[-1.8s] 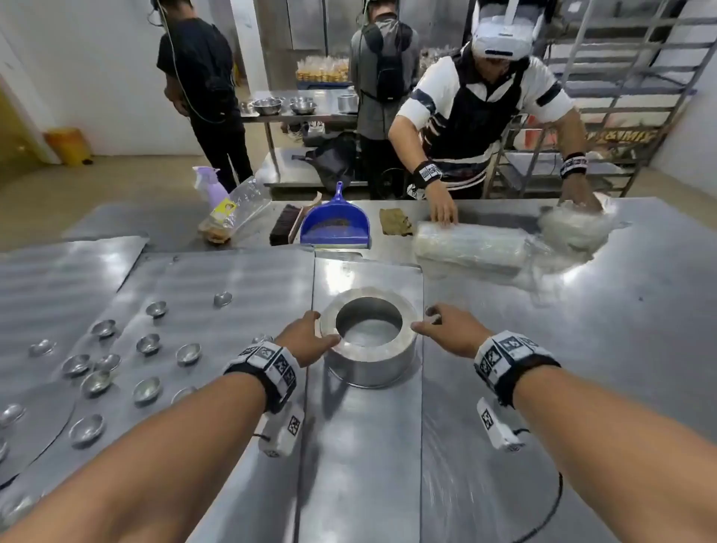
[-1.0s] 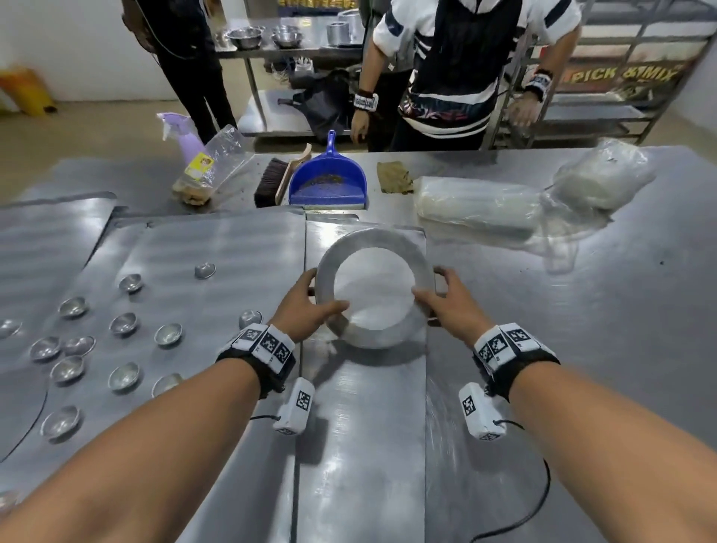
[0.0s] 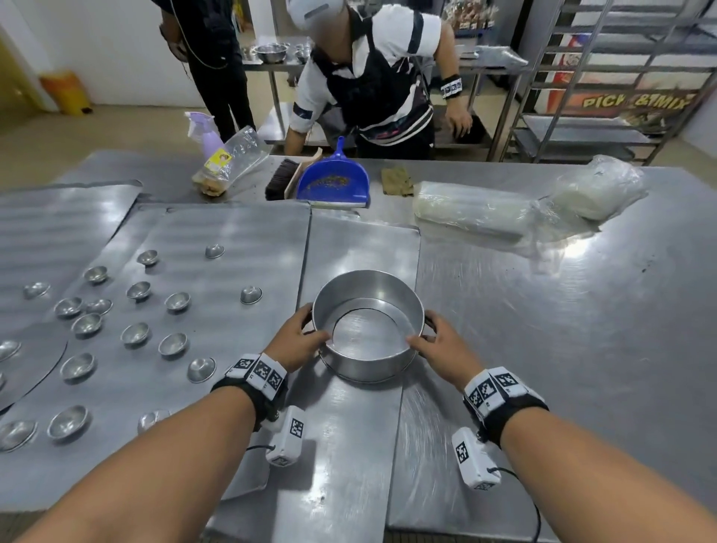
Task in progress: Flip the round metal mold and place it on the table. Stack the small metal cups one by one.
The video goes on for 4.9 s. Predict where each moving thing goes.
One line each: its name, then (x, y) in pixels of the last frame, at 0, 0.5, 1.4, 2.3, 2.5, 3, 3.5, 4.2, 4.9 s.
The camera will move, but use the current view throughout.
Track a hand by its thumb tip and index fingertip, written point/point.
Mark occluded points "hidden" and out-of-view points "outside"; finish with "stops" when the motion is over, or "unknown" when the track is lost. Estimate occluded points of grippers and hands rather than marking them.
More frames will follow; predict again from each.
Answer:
flat round metal disc: (22, 360) (22, 360) (22, 360) (26, 380) (21, 385) (17, 388) outside outside outside
small metal cup: hidden outside outside outside outside outside (42, 339) hidden hidden
left hand: (332, 335)/(331, 307) (329, 333)/(313, 312) outside outside outside outside outside outside outside
right hand: (403, 338)/(413, 312) (412, 328)/(417, 311) (68, 372)/(84, 366) outside outside outside (23, 342)/(38, 342) outside outside

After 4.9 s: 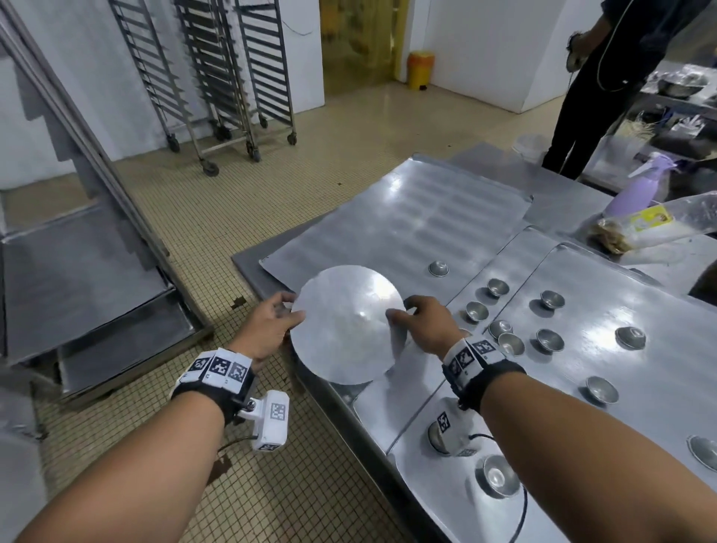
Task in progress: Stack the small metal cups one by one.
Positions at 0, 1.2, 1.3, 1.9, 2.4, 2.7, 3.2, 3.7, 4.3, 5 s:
flat round metal disc: (347, 324) (642, 376) (713, 421) outside outside outside outside outside outside outside
left hand: (304, 313)/(302, 302) (610, 352)/(619, 334) (695, 404)/(709, 383) outside outside outside outside outside outside outside
right hand: (389, 309)/(400, 318) outside outside outside outside outside outside outside unknown

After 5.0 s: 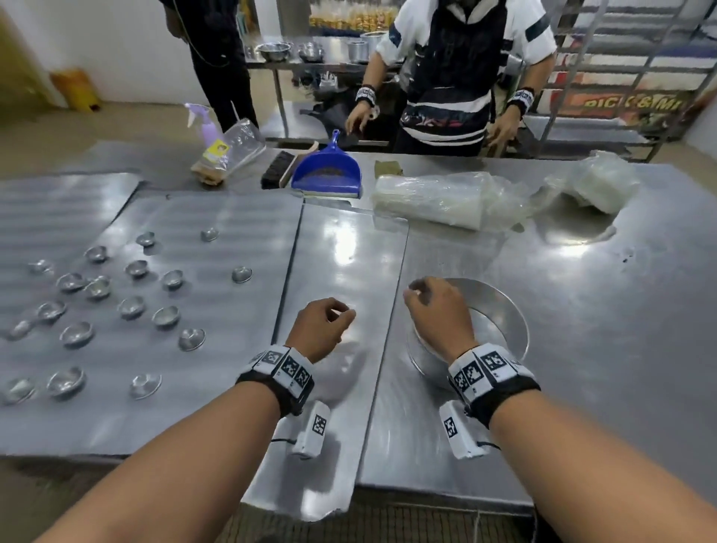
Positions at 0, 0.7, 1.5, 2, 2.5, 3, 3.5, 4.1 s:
small metal cup: (146, 385) (145, 380) (137, 358) (134, 374) (123, 371) (114, 368) (103, 368) (103, 363)
small metal cup: (192, 339) (192, 339) (194, 341) (202, 349) (206, 348) (192, 339) (129, 347) (107, 360)
left hand: (353, 310)/(350, 313) (153, 385)/(150, 362) (148, 362)/(132, 361) (148, 380)/(132, 357) (132, 380)/(122, 354) (123, 381)/(117, 358) (108, 382)/(114, 353) (92, 370)/(107, 358)
right hand: (408, 291)/(409, 291) (185, 341)/(193, 316) (182, 348)/(185, 337) (190, 365)/(190, 341) (192, 357)/(198, 334) (176, 352)/(183, 324) (114, 364)/(117, 331) (95, 379)/(98, 341)

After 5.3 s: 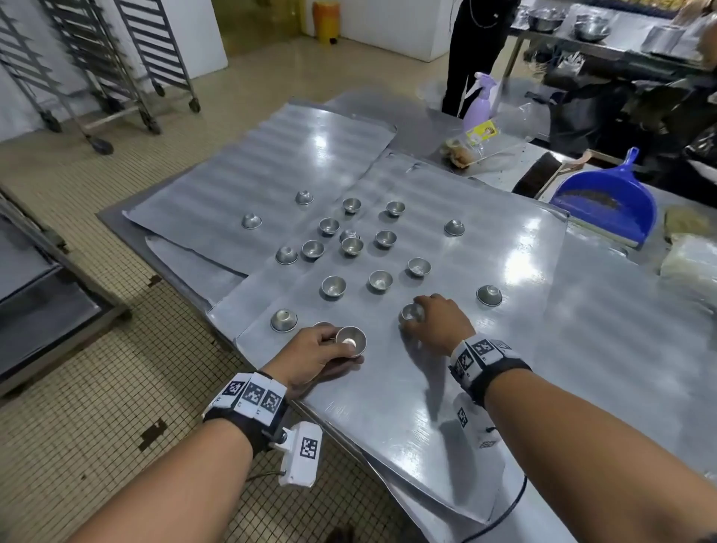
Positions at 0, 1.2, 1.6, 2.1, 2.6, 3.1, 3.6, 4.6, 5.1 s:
small metal cup: (350, 341) (295, 344) (282, 345) (307, 340) (317, 337) (357, 333) (403, 326) (412, 326) (407, 333)
small metal cup: (350, 340) (294, 343) (282, 344) (307, 339) (317, 336) hidden hidden hidden hidden
small metal cup: (324, 328) (324, 328) (325, 333) (356, 342) (367, 343) (363, 328) (403, 325) (411, 326) (407, 332)
small metal cup: (488, 296) (488, 296) (488, 296) (488, 296) (488, 296) (488, 296) (488, 296) (477, 313) (473, 337)
left hand: (356, 348)/(354, 343) (289, 342)/(299, 342) (277, 343)/(286, 346) (303, 337)/(310, 338) (313, 336)/(320, 339) (352, 320)/(362, 327) (403, 325)/(407, 328) (409, 325)/(416, 325) (405, 332)/(410, 334)
right hand: (406, 319)/(415, 302) (331, 328)/(338, 304) (320, 346)/(321, 329) (346, 360)/(349, 329) (358, 361)/(363, 329) (348, 346)/(356, 310) (450, 328)/(456, 320) (473, 321)/(475, 306) (463, 341)/(475, 318)

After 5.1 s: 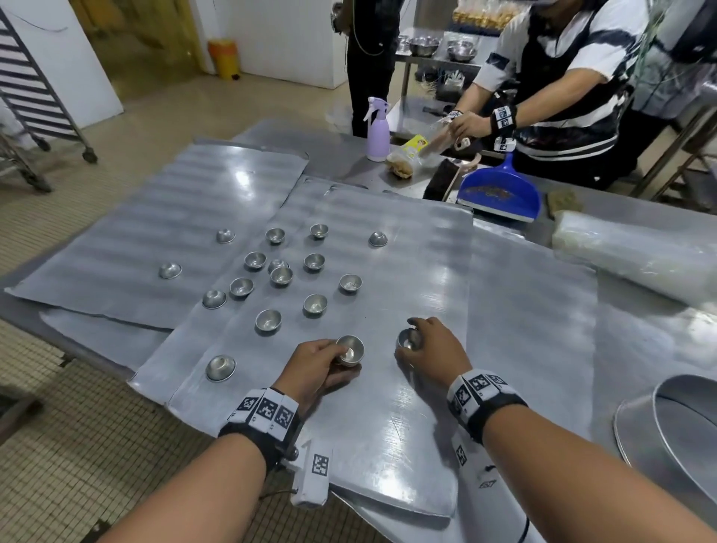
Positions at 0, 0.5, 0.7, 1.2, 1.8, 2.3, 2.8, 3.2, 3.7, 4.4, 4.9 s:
small metal cup: (348, 350) (338, 357) (330, 361) (314, 374) (197, 413) (145, 376) (179, 355) (180, 356) (196, 357) (195, 356) (189, 353)
small metal cup: (410, 339) (370, 338) (337, 357) (316, 371) (194, 411) (142, 374) (176, 353) (178, 354) hidden hidden hidden
small metal cup: (221, 367) (221, 367) (221, 367) (221, 367) (221, 367) (218, 363) (238, 360) (246, 363) (209, 343) (198, 353) (192, 350)
left hand: (345, 350)/(351, 351) (335, 353)/(342, 357) (321, 347)/(335, 356) (304, 369)/(315, 376) (183, 410)/(196, 409) (134, 371)/(147, 373) (169, 350)/(180, 353) (173, 354)/(185, 356) (164, 337)/(200, 352) (180, 342)/(194, 347) (172, 338)/(192, 345)
right hand: (401, 345)/(409, 320) (356, 350)/(367, 318) (329, 371)/(337, 334) (303, 387)/(308, 347) (234, 370)/(235, 353) (215, 370)/(221, 356) (230, 371)/(241, 365) (233, 376)/(240, 354) (189, 360)/(201, 325) (263, 319)/(269, 298) (263, 335)/(263, 318)

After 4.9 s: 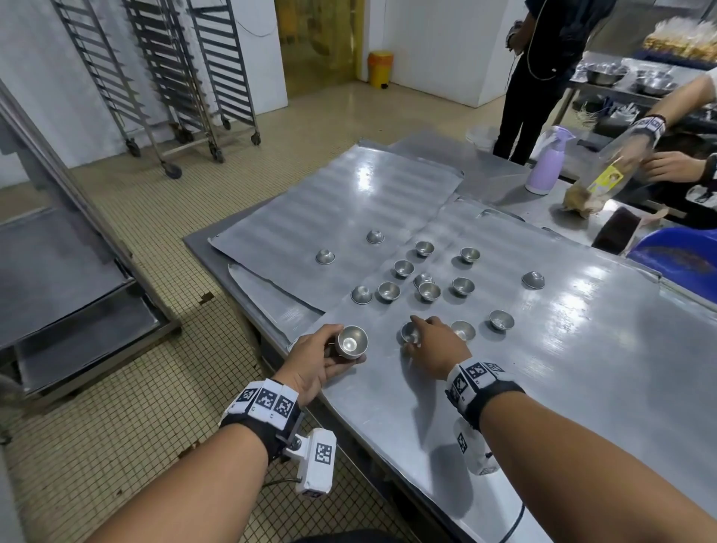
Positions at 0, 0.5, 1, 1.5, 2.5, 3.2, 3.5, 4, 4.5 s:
small metal cup: (351, 344) (356, 338) (371, 337) (378, 340) (380, 340) (369, 343) (380, 345) (409, 339) (409, 336)
small metal cup: (410, 334) (408, 327) (374, 334) (379, 338) (381, 339) hidden hidden hidden hidden
small metal cup: (463, 331) (463, 331) (463, 331) (457, 335) (445, 343) (376, 340) (383, 343) (411, 337) (410, 334)
left hand: (342, 326)/(352, 336) (337, 306)/(360, 336) (353, 307)/(375, 333) (376, 326)/(382, 335) (379, 325)/(386, 335) (365, 327)/(371, 339) (379, 328)/(386, 340) (410, 323)/(412, 334) (410, 319)/(411, 330)
right hand: (410, 346)/(410, 329) (396, 339)/(411, 323) (362, 349)/(370, 318) (434, 322)/(442, 313) (439, 350)/(445, 342) (363, 345)/(381, 325) (369, 349)/(387, 326) (468, 325)/(476, 321) (490, 324)/(503, 304)

